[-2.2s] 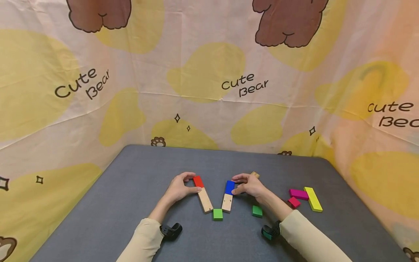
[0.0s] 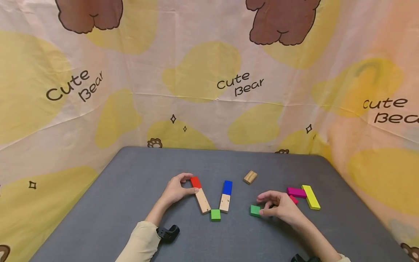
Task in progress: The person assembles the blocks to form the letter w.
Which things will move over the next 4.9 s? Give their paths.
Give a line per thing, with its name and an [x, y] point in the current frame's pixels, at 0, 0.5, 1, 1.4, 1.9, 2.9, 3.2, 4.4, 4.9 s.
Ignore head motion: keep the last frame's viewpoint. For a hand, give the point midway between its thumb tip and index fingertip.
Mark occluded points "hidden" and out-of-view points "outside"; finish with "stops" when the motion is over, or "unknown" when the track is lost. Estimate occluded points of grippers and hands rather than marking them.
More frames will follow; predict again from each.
dark green square block: [255, 210] [255, 210] [255, 210] [255, 210] [255, 210] [255, 210] [255, 210] [253, 205] [242, 184]
right hand: [257, 206] [257, 208] [255, 210] [255, 210] [255, 210] [255, 210] [255, 210] [253, 203] [243, 184]

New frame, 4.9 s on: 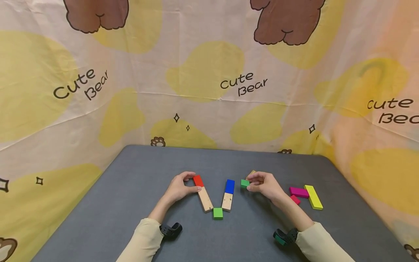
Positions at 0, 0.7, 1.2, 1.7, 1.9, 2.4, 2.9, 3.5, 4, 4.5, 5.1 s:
dark green square block: [245, 183] [238, 175] [238, 177] stops
right hand: [245, 183] [238, 175] [238, 177] [238, 178] [237, 178] [237, 178] [236, 179] [237, 179] [239, 177] [247, 168] [253, 174]

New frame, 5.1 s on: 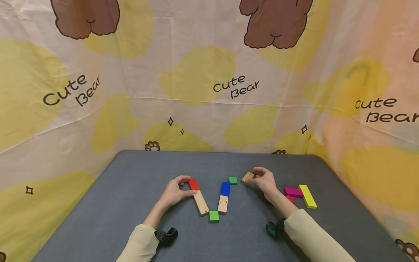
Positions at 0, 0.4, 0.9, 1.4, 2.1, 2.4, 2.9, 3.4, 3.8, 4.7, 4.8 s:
short striped wooden block: [247, 178] [247, 177] [247, 178] [247, 178] [247, 178] [248, 180] [247, 188] stops
right hand: [248, 175] [247, 178] [247, 179] [247, 179] [247, 179] [247, 181] [247, 186] [244, 187] stops

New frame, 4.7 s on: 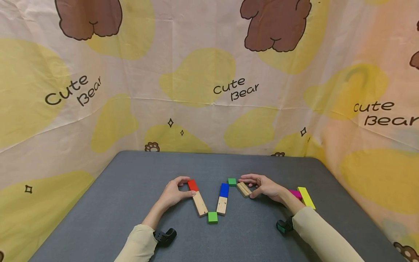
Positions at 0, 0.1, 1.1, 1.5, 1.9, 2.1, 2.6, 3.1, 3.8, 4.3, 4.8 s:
right hand: [243, 186] [243, 186] [242, 186] [243, 186] [243, 187] [243, 186] [253, 179] [274, 190] [282, 202] stops

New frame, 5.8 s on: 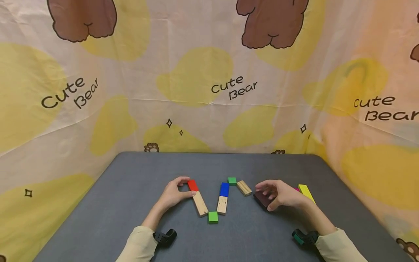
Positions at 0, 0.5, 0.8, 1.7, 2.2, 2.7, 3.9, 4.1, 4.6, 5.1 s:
dark brown rectangular block: [263, 201] [259, 201] [257, 201] stops

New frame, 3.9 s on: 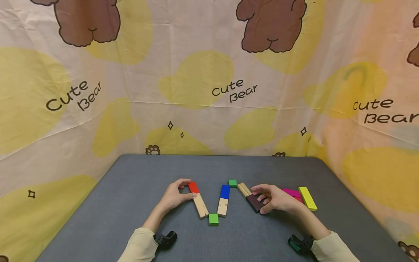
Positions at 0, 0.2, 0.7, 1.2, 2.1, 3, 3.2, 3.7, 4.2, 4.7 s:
right hand: [253, 201] [253, 201] [253, 201] [259, 196] [280, 185] [292, 198] [294, 201] [297, 202] stops

